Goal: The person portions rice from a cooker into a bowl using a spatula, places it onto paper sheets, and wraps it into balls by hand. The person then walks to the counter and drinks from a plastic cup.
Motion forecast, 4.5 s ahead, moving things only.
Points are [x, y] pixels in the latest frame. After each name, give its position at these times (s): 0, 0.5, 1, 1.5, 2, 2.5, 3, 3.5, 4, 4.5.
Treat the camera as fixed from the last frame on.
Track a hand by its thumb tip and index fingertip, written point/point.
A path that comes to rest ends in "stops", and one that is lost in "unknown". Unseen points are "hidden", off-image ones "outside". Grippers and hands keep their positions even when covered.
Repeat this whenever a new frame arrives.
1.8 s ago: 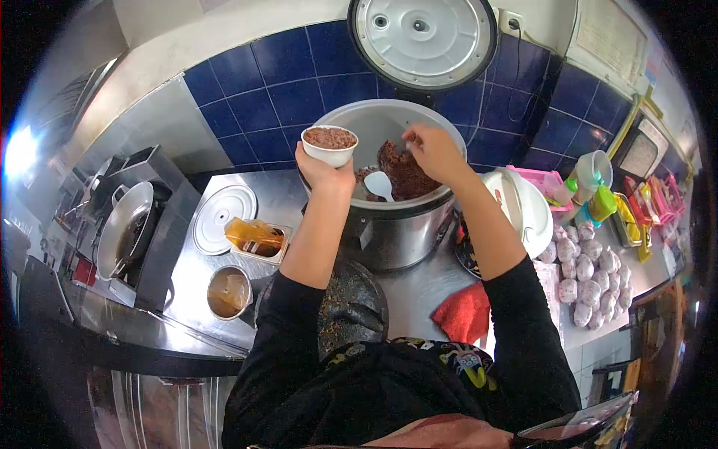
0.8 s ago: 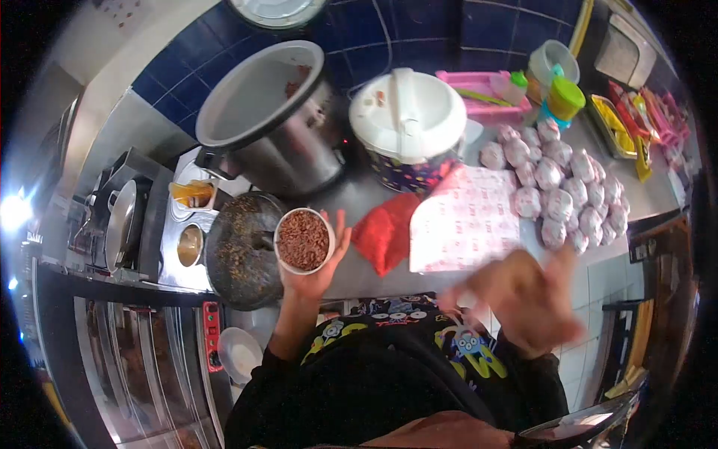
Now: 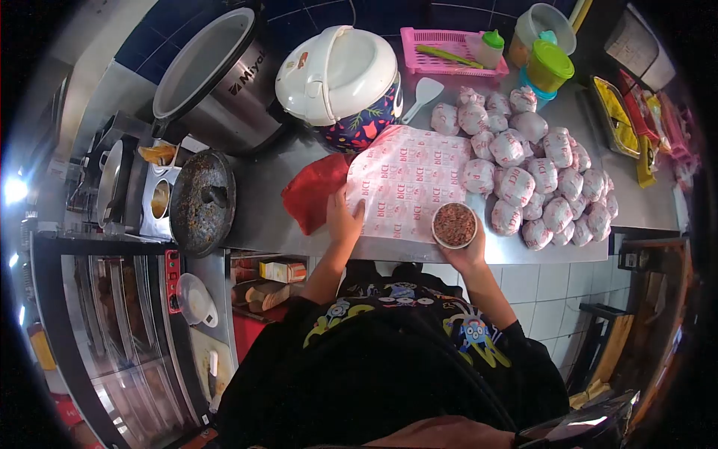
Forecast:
small white bowl: [454, 226] [465, 222] [397, 213] [396, 207] [395, 207] [397, 202] [413, 178] [447, 207] [442, 185] [296, 189]
portion of red rice: [454, 224] [465, 220] hidden hidden hidden hidden hidden [403, 208] stops
pink-printed wrapping paper sheet: [408, 185] [406, 204] [402, 205] stops
stack of pink-printed wrapping papers: [408, 186] [406, 206] stops
left hand: [363, 205]/[344, 185] [379, 227]/[369, 210] [394, 270]/[391, 249] [378, 264]/[379, 252] [362, 257]/[362, 251] [358, 247]/[347, 232] [359, 248]/[356, 237] [352, 252]/[342, 248] [351, 254]/[348, 254] [353, 265]/[347, 252]
right hand: [475, 212]/[452, 206] [486, 210]/[463, 201] [392, 226]/[387, 203] [391, 221]/[387, 197] [390, 221]/[385, 196] [393, 217]/[392, 185] [375, 230]/[371, 218] [419, 248]/[420, 241] [438, 211]/[436, 203] [317, 206]/[313, 196]

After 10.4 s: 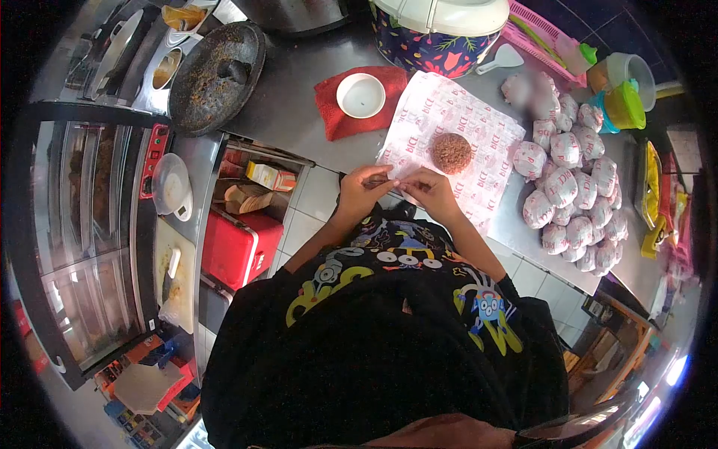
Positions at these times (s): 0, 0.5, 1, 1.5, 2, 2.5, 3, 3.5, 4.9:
pink-printed wrapping paper sheet: [451, 153] [452, 151] [455, 142] [470, 137] [473, 132] [476, 124] [476, 122] [478, 122] [475, 128]
left hand: [395, 185]/[391, 169] [397, 173]/[400, 164] [394, 139]/[392, 140] [474, 187]/[478, 175] [475, 167]/[477, 162] [473, 148]/[478, 146] [473, 146]/[477, 146] [478, 150]/[483, 145] [481, 174]/[489, 162]
right hand: [402, 189]/[402, 184] [409, 176]/[408, 169] [456, 198]/[456, 188] [489, 180]/[492, 171] [509, 172]/[517, 169] [484, 151]/[491, 145] [485, 150]/[490, 142] [490, 151]/[490, 145] [486, 178]/[488, 171]

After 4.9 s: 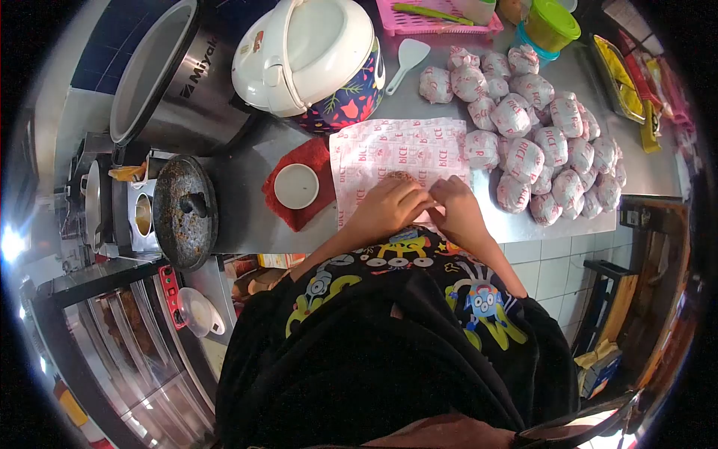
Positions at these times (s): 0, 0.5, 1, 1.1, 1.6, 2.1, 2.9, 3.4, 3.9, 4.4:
pink-printed wrapping paper sheet: [399, 168] [401, 185] [399, 183] [400, 181] [396, 183] [394, 183] [402, 207] [403, 197] stops
left hand: [424, 212]/[426, 197] [378, 229]/[380, 219] [366, 203]/[355, 197] [367, 198]/[355, 191] [398, 223]/[400, 206] [397, 225]/[400, 204] [388, 222]/[387, 199] [369, 207]/[375, 192] [375, 188]/[373, 187] [385, 211]/[378, 200]
right hand: [435, 208]/[433, 201] [455, 231]/[450, 222] [440, 199]/[442, 191] [441, 196]/[445, 184] [434, 184]/[432, 169] [401, 158]/[399, 148] [423, 227]/[415, 201] [438, 205]/[433, 195] [424, 191]/[424, 183] [419, 210]/[419, 192]

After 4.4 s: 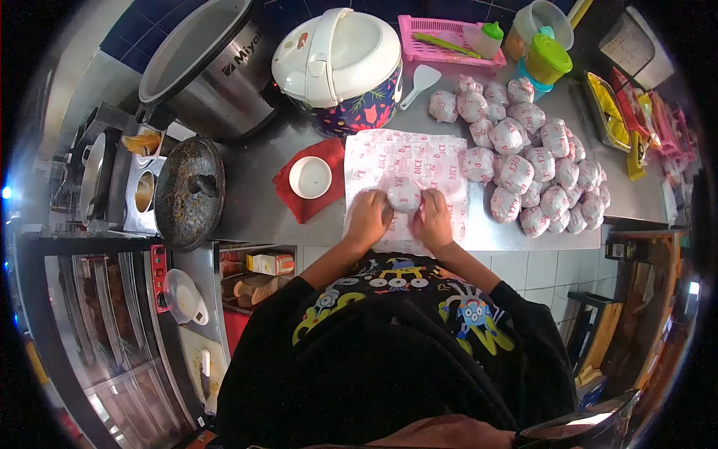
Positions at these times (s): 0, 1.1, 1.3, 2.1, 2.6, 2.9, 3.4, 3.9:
pink-printed wrapping paper sheet: [404, 196] [425, 161] [449, 127] hidden hidden hidden hidden hidden
left hand: [390, 209]/[384, 199] [449, 167]/[439, 147] [466, 137]/[457, 122] [547, 370]/[549, 371] [578, 244]/[571, 237] [628, 284]/[623, 280] [675, 313]/[670, 312] [674, 289]/[675, 282]
right hand: [421, 211]/[423, 193] [443, 209]/[447, 183] [474, 246]/[482, 230] [471, 364]/[469, 366] [546, 362]/[541, 364] [563, 366]/[557, 368] [632, 335]/[629, 336] unknown

